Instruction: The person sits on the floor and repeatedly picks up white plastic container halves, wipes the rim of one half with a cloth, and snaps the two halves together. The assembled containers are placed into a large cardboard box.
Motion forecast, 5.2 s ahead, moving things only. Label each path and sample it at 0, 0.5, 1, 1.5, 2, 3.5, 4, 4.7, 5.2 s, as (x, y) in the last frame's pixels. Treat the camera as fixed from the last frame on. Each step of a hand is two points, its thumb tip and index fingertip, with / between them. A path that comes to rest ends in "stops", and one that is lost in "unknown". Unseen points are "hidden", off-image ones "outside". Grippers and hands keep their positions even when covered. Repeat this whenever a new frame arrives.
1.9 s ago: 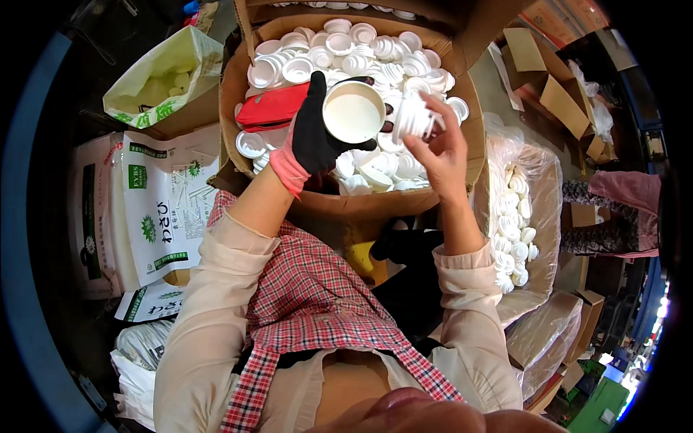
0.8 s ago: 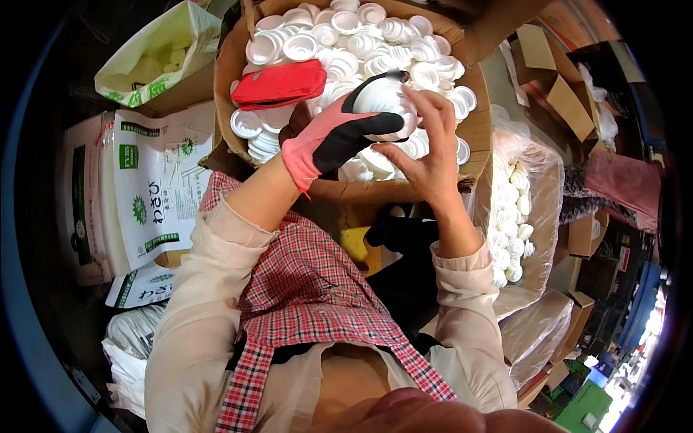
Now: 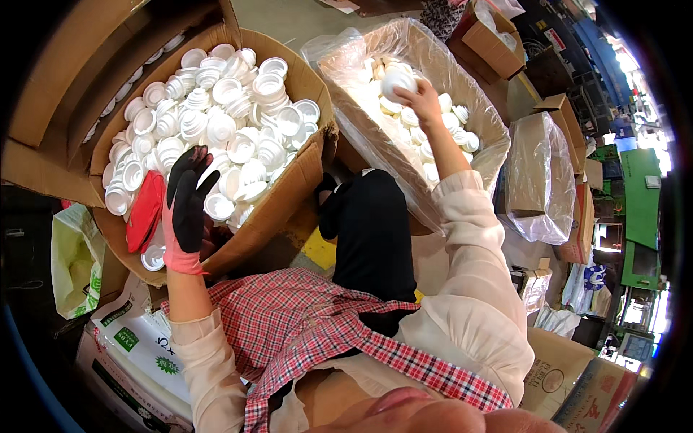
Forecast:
cream round container base: (397, 86) (387, 104) (388, 74) (119, 199) (131, 240) (394, 92) hidden hidden hidden
white ridged container top: (400, 83) (388, 102) (389, 72) (122, 199) hidden (397, 89) hidden hidden hidden
brown cloth: (217, 236) (217, 236) (217, 236) (217, 236) (173, 240) (131, 281) stops
left hand: (183, 175)/(195, 150) (196, 175)/(200, 165) (201, 182)/(198, 171) (118, 209)/(117, 189) (135, 244)/(125, 226) (209, 216)/(198, 190) (200, 235)/(194, 211) (163, 231)/(148, 218) (186, 206)/(185, 192)
right hand: (395, 89)/(405, 82) (383, 109)/(400, 99) (383, 77)/(400, 74) (201, 190)/(195, 171) (170, 206)/(164, 201) (390, 94)/(408, 86) (393, 96)/(405, 81) (226, 180)/(211, 177) (206, 176)/(207, 175)

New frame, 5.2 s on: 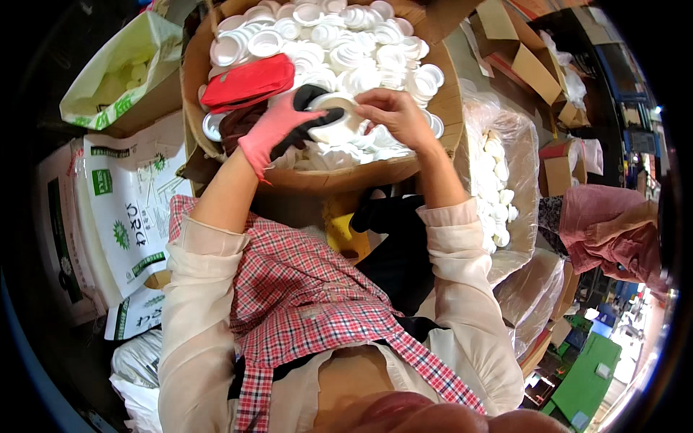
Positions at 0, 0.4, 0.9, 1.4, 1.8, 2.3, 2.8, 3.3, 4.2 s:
cream round container base: (334, 117) (317, 95) (333, 83) (321, 94) (333, 80) (319, 80) (345, 100) (345, 100) (414, 100)
white ridged container top: hidden hidden (406, 89) (364, 120) (352, 137) (398, 92) (369, 103) (362, 102) (420, 103)
left hand: (328, 113)/(326, 101) (315, 81)/(333, 68) (319, 72)/(350, 61) (319, 81)/(324, 70) (291, 61)/(337, 60) (265, 40)/(341, 40) (333, 71)/(370, 70) (359, 96)/(359, 68) (361, 96)/(371, 63)
right hand: (359, 107)/(353, 107) (359, 115)/(364, 109) (432, 92)/(414, 66) (371, 138)/(350, 117) (356, 167)/(345, 110) (422, 114)/(415, 70) (361, 134)/(382, 85) (359, 131)/(374, 87) (414, 126)/(429, 86)

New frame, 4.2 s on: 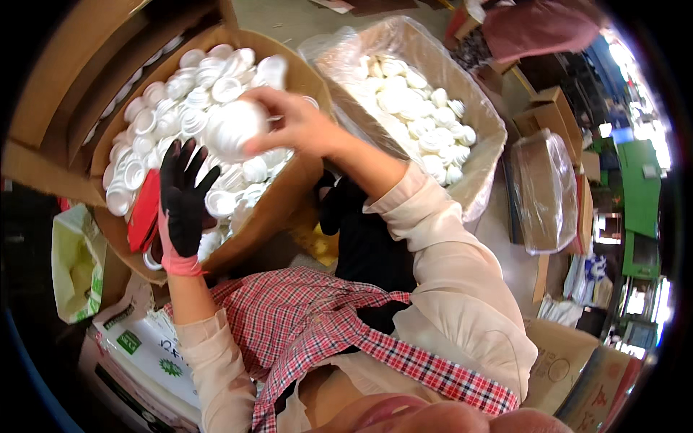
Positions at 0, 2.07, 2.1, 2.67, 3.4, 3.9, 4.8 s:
cream round container base: hidden hidden hidden hidden hidden (199, 385) (198, 343)
left hand: (176, 190)/(177, 145) (255, 187)/(250, 168) (255, 188)/(250, 169) (251, 193)/(250, 175) (225, 221)/(219, 197) (235, 204)/(220, 196) (227, 359)/(215, 358)
right hand: (248, 154)/(240, 105) (243, 222)/(231, 221) (241, 222)/(228, 222) (253, 225)/(245, 223) (252, 233)/(249, 230) (242, 247)/(227, 244) (245, 238)/(237, 229)

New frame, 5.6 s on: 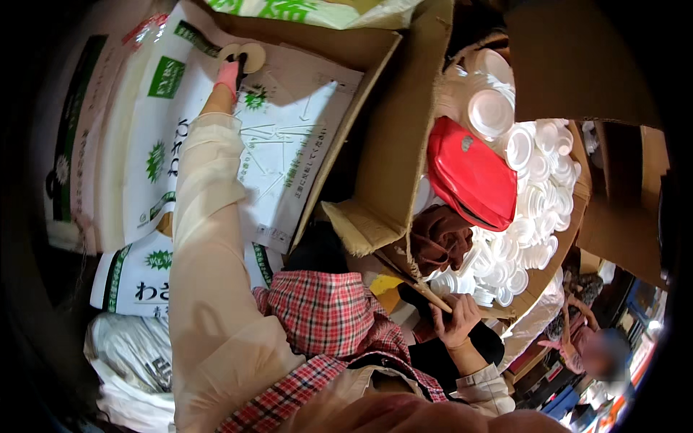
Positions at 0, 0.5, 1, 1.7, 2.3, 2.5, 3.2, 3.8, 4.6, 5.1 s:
brown cloth: (440, 238) (440, 238) (428, 216) (505, 305) (513, 301) (511, 300) (518, 310) (506, 302) (508, 310) (503, 298)
cream round container base: (251, 57) (241, 125) (384, 236) (554, 330) (542, 335) (546, 338) (547, 335) (510, 326) hidden hidden
cream round container base: (230, 54) (243, 114) (437, 184) (452, 253) (452, 253) (452, 253) (452, 253) (452, 253) (469, 247) (522, 299)
left hand: (248, 53)/(242, 60) (235, 120)/(237, 119) (348, 197)/(363, 172) (538, 281)/(546, 272) (536, 303)/(549, 290) (538, 303)/(551, 289) (530, 298)/(546, 278) (502, 290)/(512, 277) (460, 231)/(461, 195) (520, 270)/(530, 264)
right hand: (435, 303)/(447, 299) (432, 304)/(447, 294) (434, 235)/(439, 219) (516, 294)/(526, 289) (539, 291)/(544, 283) (537, 291)/(540, 283) (517, 308)/(530, 297) (507, 295)/(520, 292) (510, 307)/(527, 296) (514, 285)/(527, 281)

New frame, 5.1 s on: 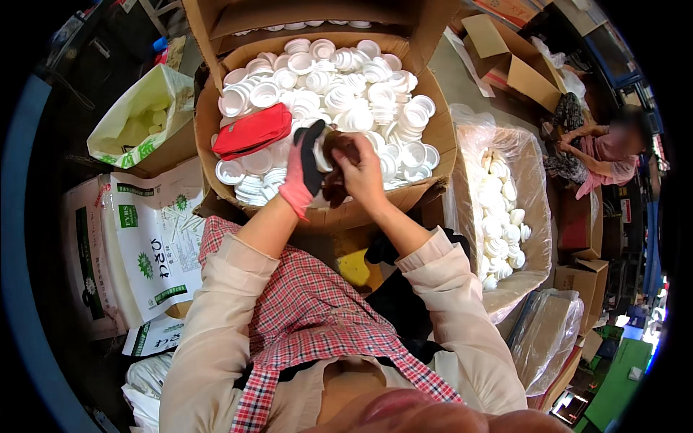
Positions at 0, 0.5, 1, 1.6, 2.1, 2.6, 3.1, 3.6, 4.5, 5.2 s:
brown cloth: (339, 168) (322, 170) (329, 189) stops
cream round container base: (324, 149) (313, 147) (284, 122) (315, 127) (319, 125) (331, 143) (326, 142) (344, 135) (490, 169) hidden
white ridged container top: hidden hidden (418, 112) (376, 123) (412, 118) (348, 144) (342, 142) (354, 136) (491, 170) hidden
left hand: (326, 140)/(331, 128) (326, 150)/(330, 141) (261, 96)/(313, 91) (285, 99)/(337, 100) (290, 99)/(337, 97) (359, 159)/(353, 116) (354, 157)/(349, 112) (356, 157)/(356, 114) (342, 146)/(348, 141) (311, 128)/(315, 124)
right hand: (335, 152)/(340, 139) (333, 189)/(315, 179) (406, 128)/(419, 116) (378, 147)/(380, 117) (413, 139)/(426, 101) (355, 168)/(352, 125) (351, 168)/(344, 128) (361, 162)/(362, 115) (481, 179)/(499, 170) (471, 198)/(476, 191)

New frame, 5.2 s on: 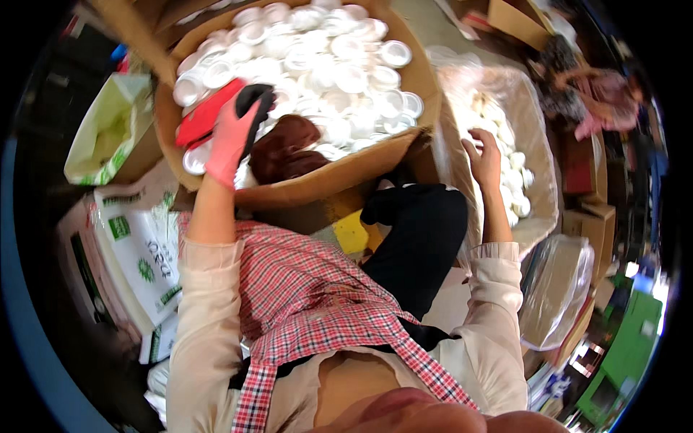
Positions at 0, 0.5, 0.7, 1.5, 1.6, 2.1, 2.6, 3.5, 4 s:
brown cloth: (286, 149) (273, 155) (305, 85) (331, 140) (327, 140) (298, 159) stops
cream round container base: hidden hidden hidden (283, 92) (263, 94) (238, 91) (246, 98) (257, 92) (279, 107)
white ridged container top: hidden hidden hidden hidden hidden (359, 80) (294, 90) (319, 95) (291, 102)
left hand: (265, 97)/(270, 92) (231, 108)/(229, 103) (238, 114)/(232, 108) (265, 98)/(262, 91) (251, 96)/(253, 89) (188, 83)/(246, 59) (242, 102)/(256, 72) (291, 107)/(264, 70) (301, 112)/(296, 75)
right hand: (464, 144)/(469, 135) (303, 124)/(292, 121) (364, 60)/(356, 53) (350, 121)/(347, 117) (340, 125)/(332, 119) (359, 78)/(376, 67) (307, 112)/(313, 84) (315, 133)/(306, 76) (305, 130)/(291, 79)

